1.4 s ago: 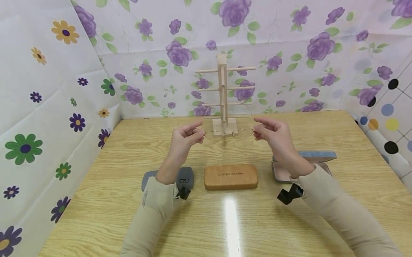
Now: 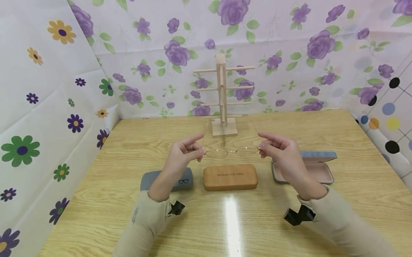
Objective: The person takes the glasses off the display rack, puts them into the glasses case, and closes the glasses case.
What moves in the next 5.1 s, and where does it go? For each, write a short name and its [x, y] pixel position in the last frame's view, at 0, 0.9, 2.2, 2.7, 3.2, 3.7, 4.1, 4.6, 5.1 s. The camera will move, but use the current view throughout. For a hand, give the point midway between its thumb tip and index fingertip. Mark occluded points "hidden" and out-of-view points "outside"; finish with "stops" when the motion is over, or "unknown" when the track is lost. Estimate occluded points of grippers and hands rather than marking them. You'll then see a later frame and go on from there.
thin gold-framed glasses: [231, 151] [232, 160] [230, 163] stops
left hand: [201, 141] [203, 150] [206, 153] [205, 155] [205, 155] [206, 156] stops

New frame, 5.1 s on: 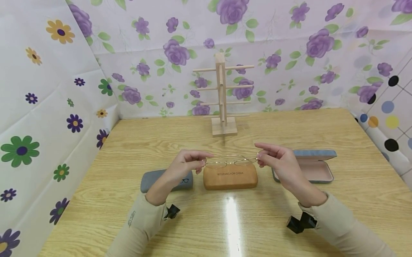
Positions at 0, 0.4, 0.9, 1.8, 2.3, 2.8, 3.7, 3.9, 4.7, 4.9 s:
thin gold-framed glasses: [230, 162] [230, 162] [230, 162] [229, 162] [232, 162] [244, 161] [270, 163] [275, 163] [294, 164] [299, 165]
left hand: [207, 157] [207, 157] [206, 157] [206, 157] [208, 159] [217, 158] [243, 159] [247, 160] [266, 160] [270, 162]
right hand: [253, 148] [252, 150] [251, 151] [249, 154] [252, 153] [263, 153] [288, 158] [293, 159] [311, 161] [316, 161]

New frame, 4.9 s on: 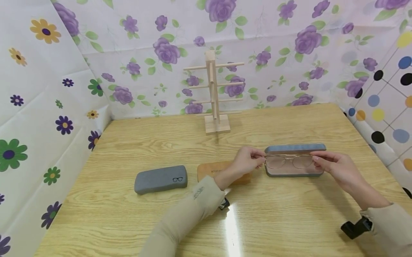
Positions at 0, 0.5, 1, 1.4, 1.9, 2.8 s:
left hand: [262, 158] [267, 162] [269, 167] [269, 165] [265, 144] [270, 155]
right hand: [305, 155] [309, 157] [311, 159] [313, 158] [318, 145] [315, 153]

